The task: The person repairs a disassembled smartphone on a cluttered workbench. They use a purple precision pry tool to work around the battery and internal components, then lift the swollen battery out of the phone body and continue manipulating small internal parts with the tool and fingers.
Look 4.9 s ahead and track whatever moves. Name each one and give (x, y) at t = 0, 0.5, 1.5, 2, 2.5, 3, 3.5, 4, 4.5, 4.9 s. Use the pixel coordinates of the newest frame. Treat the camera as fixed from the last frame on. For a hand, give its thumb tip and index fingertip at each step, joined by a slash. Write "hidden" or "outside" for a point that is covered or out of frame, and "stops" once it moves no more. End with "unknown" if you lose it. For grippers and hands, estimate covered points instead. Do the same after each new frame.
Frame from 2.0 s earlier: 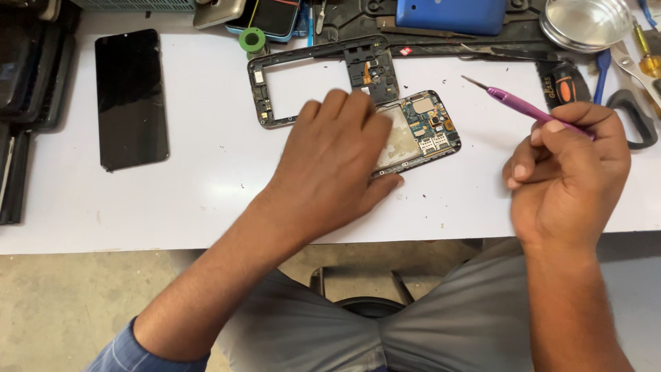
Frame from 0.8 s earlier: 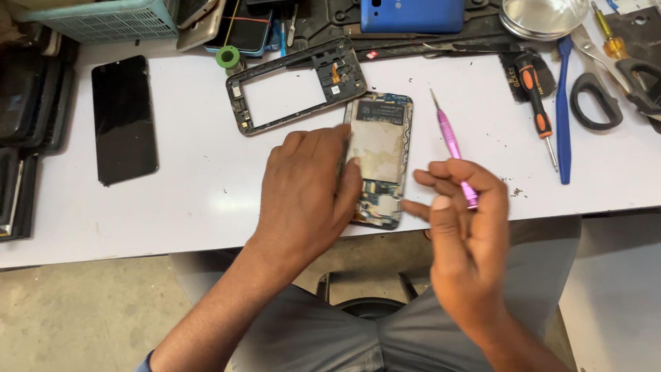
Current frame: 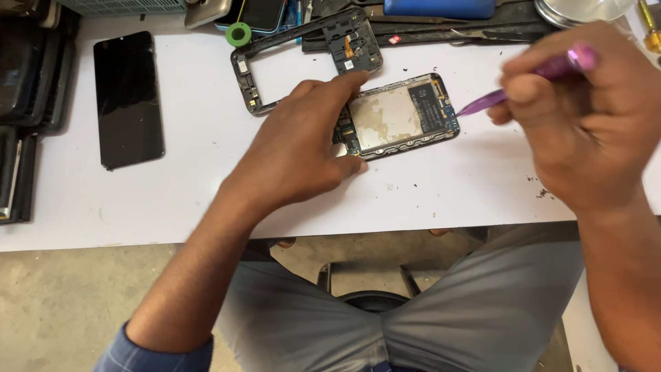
opened smartphone body with exposed circuit board: (393, 120) (384, 122) (385, 121) (384, 120) (384, 121) (384, 122) (380, 124) (378, 122) (374, 124) (383, 120)
purple precision screwdriver: (522, 87) (428, 96) (423, 114) (406, 149) (403, 171) (405, 119) (410, 113) (399, 116) (411, 110) (420, 106)
left hand: (360, 168)/(362, 73) (368, 168)/(365, 90) (371, 167)/(365, 85) (369, 166)/(364, 85) (371, 164)/(363, 85) (372, 165)/(364, 88) (389, 153)/(404, 106) (403, 148)/(396, 108) (400, 135)/(391, 48) (405, 138)/(399, 51)
right hand: (513, 85)/(527, 72) (416, 97)/(440, 65) (405, 119)/(442, 82) (382, 155)/(411, 125) (379, 184)/(407, 159) (389, 128)/(406, 109) (405, 103)/(431, 85) (390, 142)/(397, 105) (400, 119)/(410, 105) (404, 129)/(410, 100)

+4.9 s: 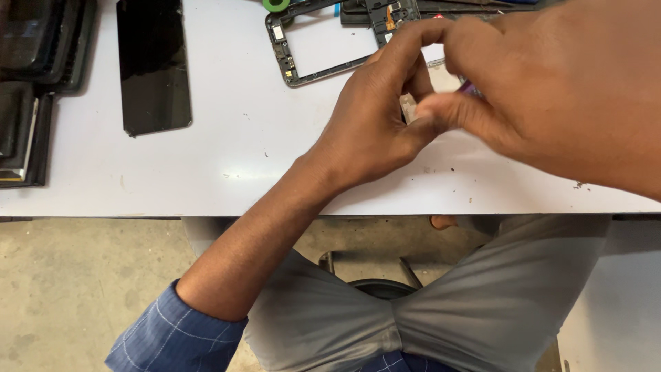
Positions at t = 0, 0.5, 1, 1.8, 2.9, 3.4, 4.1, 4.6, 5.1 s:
purple precision screwdriver: (470, 87) (467, 95) (468, 100) (474, 89) (512, 78) (511, 79) (511, 80) (489, 98) (502, 93)
left hand: (446, 121)/(452, 28) (397, 120)/(435, 36) (408, 133)/(431, 83) (401, 135)/(423, 116) (420, 116)/(417, 107) (419, 118)/(419, 112) stops
right hand: (450, 111)/(460, 80) (464, 114)/(481, 77) (462, 103)/(472, 68) (472, 106)/(464, 64) (515, 75)/(503, 38) (512, 74)/(502, 41) (500, 78)/(510, 44) (512, 94)/(502, 93) (508, 101)/(510, 79)

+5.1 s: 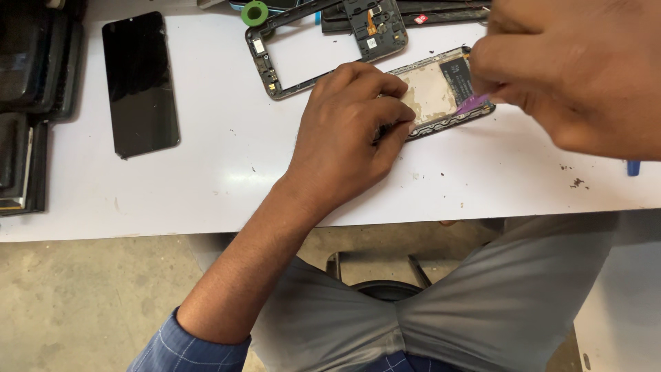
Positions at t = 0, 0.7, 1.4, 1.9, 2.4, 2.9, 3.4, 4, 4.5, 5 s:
purple precision screwdriver: (487, 95) (497, 79) (485, 100) (476, 110) (473, 106) (481, 93) (491, 86) (488, 134) (494, 130) (550, 78)
left hand: (403, 127)/(404, 120) (437, 75)/(429, 73) (437, 118)/(448, 111) (432, 121)/(444, 113) (427, 122)/(437, 112) (428, 120)/(440, 111) (436, 122)/(438, 111) (459, 30)/(453, 27) outside (460, 71)/(460, 25)
right hand: (494, 103)/(494, 81) (487, 110)/(501, 68) (494, 110)/(505, 87) (498, 115)/(519, 91) (487, 112)/(509, 83) (496, 96)/(494, 78) (502, 85)/(506, 70) (507, 108)/(525, 99) (502, 110)/(517, 106) (571, 91)/(588, 83)

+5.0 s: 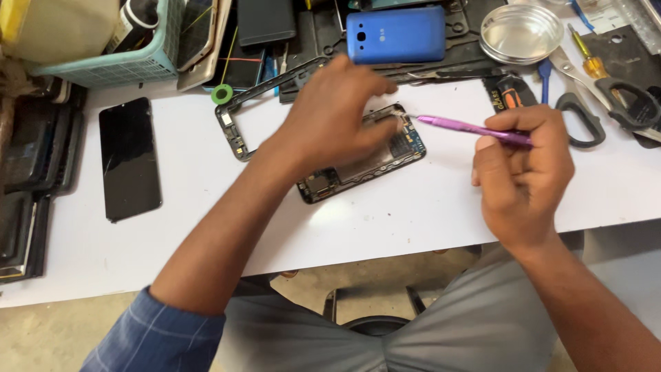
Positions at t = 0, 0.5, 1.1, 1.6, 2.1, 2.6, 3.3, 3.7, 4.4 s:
opened smartphone body with exposed circuit board: (357, 153) (352, 158) (353, 158) (354, 158) (347, 161) (345, 159) (341, 161) (340, 161) (348, 160)
purple precision screwdriver: (467, 128) (516, 110) (434, 142) (427, 144) (415, 144) (417, 137) (410, 141) (409, 143) (430, 146)
left hand: (398, 125)/(393, 88) (383, 182)/(395, 99) (378, 183)/(393, 100) (379, 184)/(394, 102) (401, 179)/(418, 154) (418, 183)/(415, 146) (395, 171)/(424, 89) (397, 170)/(426, 92) (379, 168)/(417, 120)
right hand: (485, 137)/(497, 131) (515, 100)/(522, 106) (422, 142)/(439, 130) (412, 148)/(431, 135) (407, 153)/(405, 144) (404, 146)/(416, 118) (417, 135)/(414, 128) (428, 133)/(413, 133) (439, 134)/(433, 131)

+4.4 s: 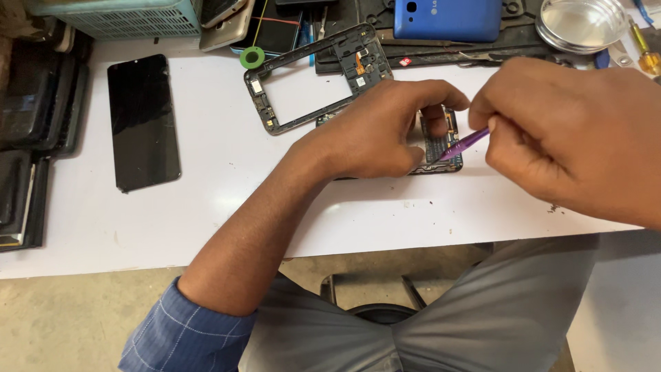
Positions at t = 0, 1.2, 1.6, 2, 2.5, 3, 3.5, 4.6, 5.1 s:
purple precision screwdriver: (483, 133) (464, 149) (464, 150) (484, 134) (489, 131) (514, 118) (539, 41) (424, 73) (429, 62)
left hand: (418, 153)/(465, 105) (410, 149)/(444, 113) (410, 150)/(443, 114) (409, 150)/(443, 114) (412, 154)/(441, 129) (419, 165)/(429, 148) (421, 165)/(426, 159) (457, 128)/(444, 110) (562, 11)/outside
right hand: (497, 121)/(488, 118) (477, 158)/(478, 136) (477, 158)/(479, 143) (478, 152)/(462, 115) (485, 145)/(467, 94) (509, 118)/(513, 64) (556, 10)/(566, 18) (444, 43)/(456, 36) (429, 47)/(440, 32)

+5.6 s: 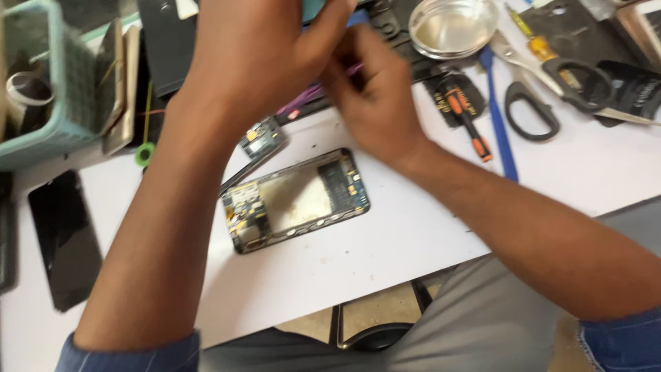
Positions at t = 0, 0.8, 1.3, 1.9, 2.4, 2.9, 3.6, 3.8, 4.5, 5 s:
opened smartphone body with exposed circuit board: (296, 200) (299, 202) (301, 204) (300, 205) (300, 206) (300, 202) (302, 195) (306, 191) (319, 202) (312, 202)
purple precision screwdriver: (315, 92) (406, 79) (401, 93) (402, 98) (399, 102) (408, 98) (403, 97) (407, 94) (426, 81) (423, 90)
right hand: (314, 54)/(321, 46) (406, 13)/(417, 57) (398, 36)/(405, 76) (394, 47)/(408, 87) (382, 43)/(417, 93) (403, 41)/(415, 88) (386, 35)/(406, 85) (400, 39)/(411, 83) (422, 40)/(424, 87) (401, 49)/(407, 93)

